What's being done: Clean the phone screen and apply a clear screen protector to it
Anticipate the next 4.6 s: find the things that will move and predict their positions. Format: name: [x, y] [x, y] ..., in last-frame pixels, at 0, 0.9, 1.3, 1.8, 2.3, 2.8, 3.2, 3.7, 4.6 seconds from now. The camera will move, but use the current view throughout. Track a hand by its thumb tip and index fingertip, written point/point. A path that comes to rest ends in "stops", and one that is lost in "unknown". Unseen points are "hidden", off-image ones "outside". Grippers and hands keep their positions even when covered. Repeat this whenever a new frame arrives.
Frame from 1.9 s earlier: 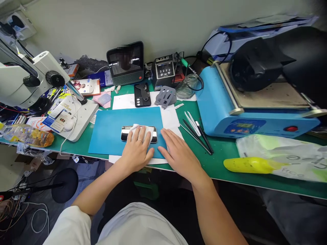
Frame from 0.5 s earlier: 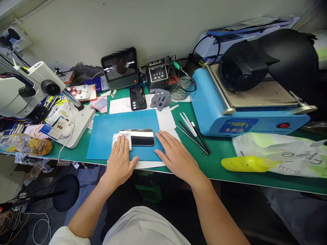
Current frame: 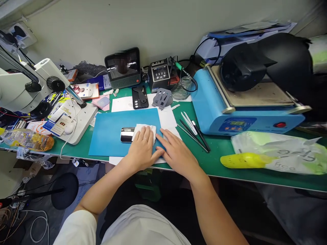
white cleaning wipe: [145, 131] [148, 130] [144, 134] [146, 136] [149, 130] [127, 136] [128, 134] [143, 137] [148, 132]
left hand: [164, 149]/[153, 131] [169, 153]/[155, 130] [165, 158]/[151, 135] [166, 159]/[154, 135] [171, 157]/[157, 132] [148, 162]/[133, 137] [150, 158]/[136, 133] [171, 167]/[151, 136] [177, 164]/[155, 134]

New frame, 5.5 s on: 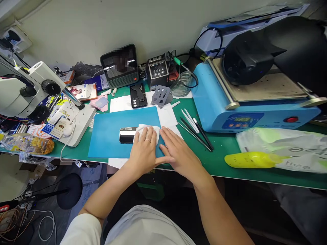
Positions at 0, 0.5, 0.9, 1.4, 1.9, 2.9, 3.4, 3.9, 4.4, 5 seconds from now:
white cleaning wipe: [149, 131] [150, 133] [142, 134] [122, 142] [121, 141] [140, 134] [143, 138] [146, 134] [122, 135] [117, 129]
left hand: [175, 158]/[156, 132] [174, 160]/[157, 133] [161, 158]/[148, 131] [141, 165]/[128, 140] [138, 161]/[127, 138] [162, 160]/[147, 133] [160, 166]/[149, 138] [167, 160]/[154, 132] [130, 148]/[126, 131] [114, 132]/[120, 127]
right hand: [160, 146]/[157, 130] [159, 146]/[157, 131] [159, 146]/[157, 132] [158, 147]/[156, 132] [158, 147]/[156, 132] [158, 147]/[155, 134] [158, 147]/[156, 131] [159, 146]/[156, 132] [159, 146]/[154, 135] [126, 146]/[123, 133]

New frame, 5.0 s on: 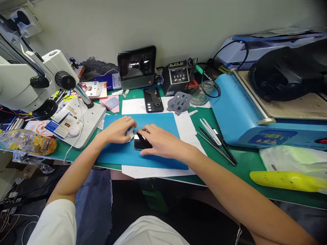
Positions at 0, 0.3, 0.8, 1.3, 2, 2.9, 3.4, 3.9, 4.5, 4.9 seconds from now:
white cleaning wipe: [131, 133] [134, 138] [138, 147] [137, 146] stops
black smartphone: [149, 141] [153, 138] [157, 136] [157, 136] [160, 137] [161, 137] stops
left hand: [127, 136]/[134, 131] [132, 140]/[137, 133] [148, 150]/[148, 128] [146, 146]/[143, 132] [145, 145]/[141, 133] [148, 149]/[143, 133] [148, 149]/[146, 129] [148, 148]/[143, 132] stops
right hand: [140, 152]/[137, 137] [144, 148]/[141, 137] [147, 144]/[143, 130] [147, 142]/[140, 128] [142, 137]/[142, 131] [134, 150]/[141, 130] stops

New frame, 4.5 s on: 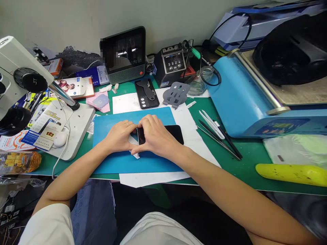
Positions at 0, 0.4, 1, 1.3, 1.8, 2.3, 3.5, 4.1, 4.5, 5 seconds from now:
white cleaning wipe: [134, 147] [134, 147] [134, 147] [134, 146] [133, 148] [132, 145] [135, 145] [199, 123] [173, 142] [160, 131]
clear screen protector: hidden hidden hidden hidden [153, 125] [153, 121] [150, 119] stops
left hand: [146, 152]/[138, 132] [145, 151]/[136, 133] [145, 150]/[137, 132] [145, 149]/[137, 132] [146, 150]/[141, 125] [132, 118]/[132, 125] [133, 125]/[136, 126] [137, 129]/[139, 125] [140, 137]/[143, 125] [144, 154]/[147, 124]
right hand: [130, 153]/[137, 130] [129, 153]/[138, 130] [128, 149]/[136, 130] [129, 151]/[136, 129] [129, 152]/[134, 121] [201, 130]/[178, 107] [141, 148]/[139, 146] [198, 118]/[194, 121] [177, 149]/[169, 144] [143, 156]/[147, 131]

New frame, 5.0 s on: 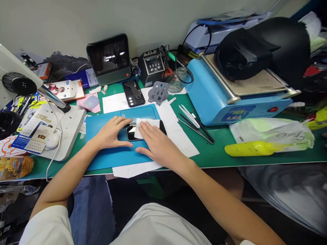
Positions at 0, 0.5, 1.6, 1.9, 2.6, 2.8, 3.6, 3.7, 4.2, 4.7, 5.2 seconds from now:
white cleaning wipe: [147, 127] [153, 130] [139, 135] [140, 133] [132, 134] [137, 138] [138, 129] [148, 127] [157, 130] [159, 136] [131, 131]
left hand: [134, 148]/[134, 121] [133, 153]/[135, 119] [131, 151]/[133, 115] [131, 153]/[134, 116] [129, 150]/[133, 116] [124, 145]/[132, 118] [123, 146]/[131, 126] [123, 146]/[131, 126] [130, 148]/[134, 121] [131, 149]/[134, 120] [124, 145]/[133, 118]
right hand: [133, 151]/[136, 127] [145, 154]/[148, 127] [130, 166]/[128, 133] [131, 161]/[131, 131] [123, 165]/[124, 132] [128, 168]/[127, 136] [128, 154]/[131, 126] [137, 152]/[140, 122] [151, 153]/[153, 122] [151, 163]/[155, 130] [121, 161]/[124, 128]

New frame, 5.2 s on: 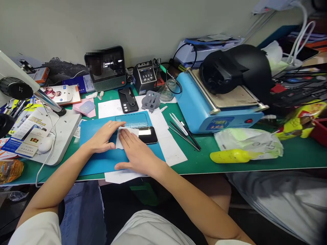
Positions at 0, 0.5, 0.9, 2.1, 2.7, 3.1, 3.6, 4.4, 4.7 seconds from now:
white cleaning wipe: [126, 137] [145, 139] [125, 135] [128, 139] [149, 139] [142, 136] [142, 141] [129, 141] [142, 139]
left hand: [118, 150]/[128, 124] [117, 146]/[127, 123] [117, 145]/[127, 122] [114, 141]/[124, 119] [115, 139]/[124, 121] [124, 152]/[126, 122] [121, 146]/[126, 126] stops
right hand: [114, 166]/[119, 133] [132, 161]/[140, 133] [111, 164]/[117, 133] [116, 164]/[121, 138] [142, 161]/[146, 133] [131, 159]/[137, 131] [129, 170]/[132, 143] [115, 169]/[119, 142] [129, 165]/[134, 144]

